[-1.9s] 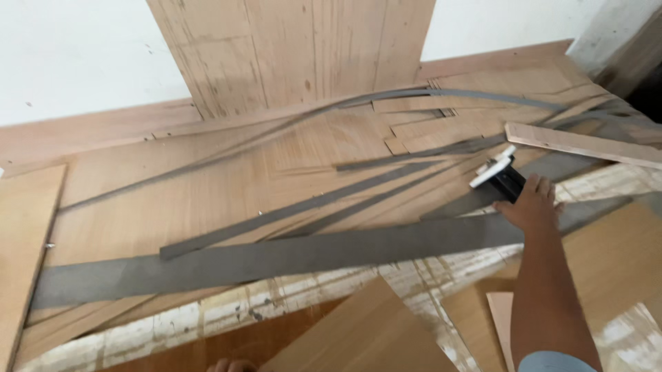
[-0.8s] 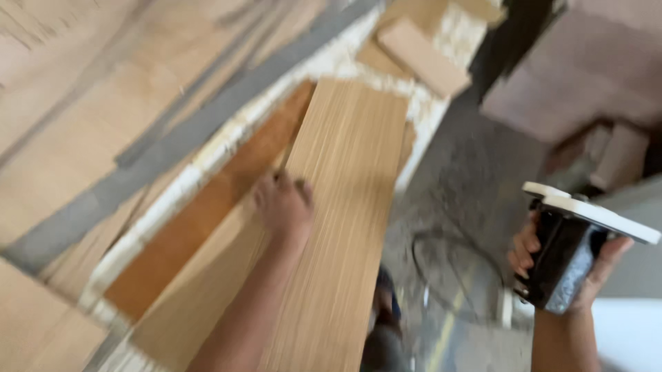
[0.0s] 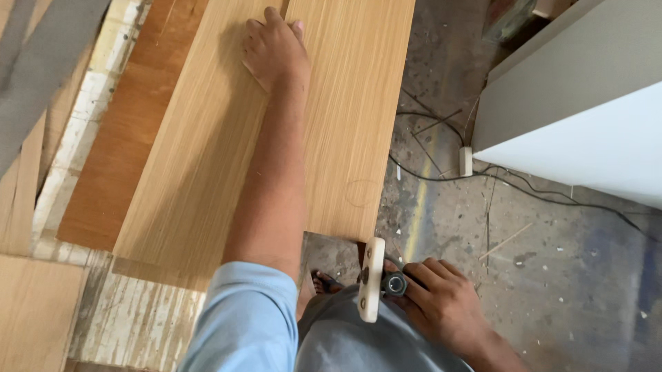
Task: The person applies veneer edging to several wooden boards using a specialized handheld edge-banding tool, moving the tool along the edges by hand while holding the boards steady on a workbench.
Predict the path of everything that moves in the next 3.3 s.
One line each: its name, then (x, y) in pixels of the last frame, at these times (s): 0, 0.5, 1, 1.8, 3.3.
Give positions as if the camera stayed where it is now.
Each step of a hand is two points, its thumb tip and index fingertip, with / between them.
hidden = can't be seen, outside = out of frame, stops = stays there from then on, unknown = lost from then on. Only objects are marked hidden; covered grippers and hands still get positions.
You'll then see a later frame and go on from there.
black and white handheld edge trimmer: (385, 281) (363, 289) (364, 256) (365, 266) (366, 200)
wide oak veneer sheet: (346, 98) (351, 107) (353, 107) (353, 115) (356, 115)
left hand: (298, 27)/(279, 27) (285, 32)/(280, 37) (302, 46)/(289, 46) (298, 53)/(293, 57) (315, 29)/(300, 27)
right hand: (391, 298)/(400, 289) (372, 299)/(366, 279) (381, 264)/(364, 251) (377, 273)/(365, 255) (372, 208)/(367, 190)

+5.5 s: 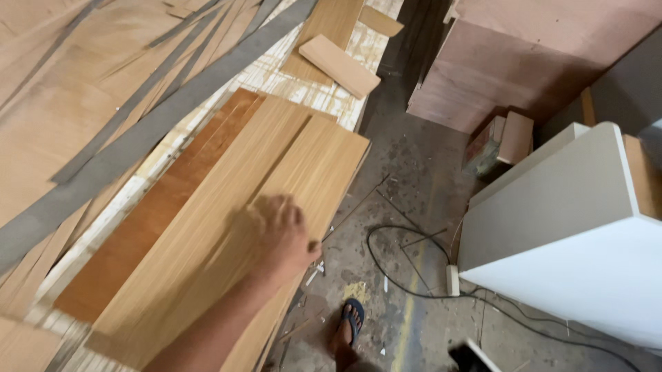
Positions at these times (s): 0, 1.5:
black and white handheld edge trimmer: (473, 359) (408, 239)
wide oak veneer sheet: (290, 222) (265, 240)
left hand: (321, 253)/(306, 216) (39, 233)/(49, 198)
right hand: (462, 350)/(437, 343) (420, 239)/(411, 247)

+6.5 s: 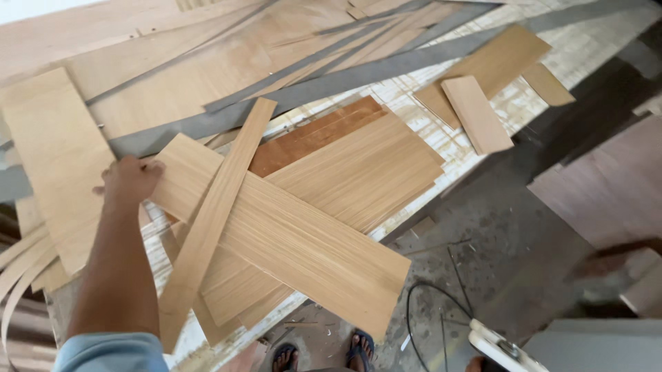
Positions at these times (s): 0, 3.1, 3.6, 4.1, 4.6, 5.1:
black and white handheld edge trimmer: hidden hidden (492, 338) outside outside (331, 358)
wide oak veneer sheet: (279, 232) (245, 216) (239, 205) (259, 200) (254, 193) (254, 195)
left hand: (159, 170)/(144, 175) (336, 290)/(346, 284) (352, 253)/(350, 248) (369, 258)/(364, 245) (368, 252)/(362, 241) (367, 251)/(359, 245)

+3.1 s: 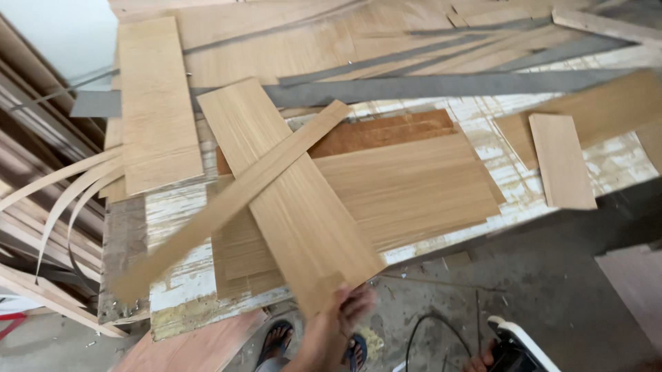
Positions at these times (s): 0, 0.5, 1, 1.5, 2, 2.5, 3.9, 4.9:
black and white handheld edge trimmer: hidden outside outside outside (321, 355) (338, 337) (366, 325) outside
wide oak veneer sheet: (284, 191) (281, 179) (309, 182) (305, 173) (304, 174) (299, 175) (293, 181) (296, 174)
short thin veneer offcut: hidden hidden hidden hidden hidden hidden (329, 335) outside
left hand: (347, 292)/(359, 290) (374, 262)/(374, 256) (391, 273)/(389, 258) (392, 267)/(389, 254) (391, 266)/(385, 257) (388, 267)/(384, 259) (376, 293)/(377, 287) (376, 294)/(387, 286)

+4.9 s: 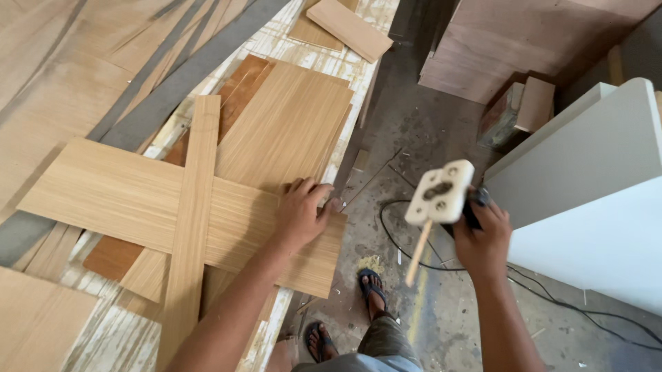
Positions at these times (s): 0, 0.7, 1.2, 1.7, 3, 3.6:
black and white handheld edge trimmer: (450, 198) (536, 266) (450, 330) (450, 319) (444, 328) (418, 279)
short thin veneer offcut: (419, 251) (387, 275) hidden hidden hidden hidden
left hand: (340, 211)/(340, 199) (391, 295)/(378, 301) (406, 355)/(411, 307) (421, 352)/(408, 343) (412, 347)/(402, 341) (422, 310)/(415, 284)
right hand: (459, 219)/(463, 208) (542, 278)/(540, 274) (476, 340)/(469, 324) (541, 338)/(493, 297) unknown

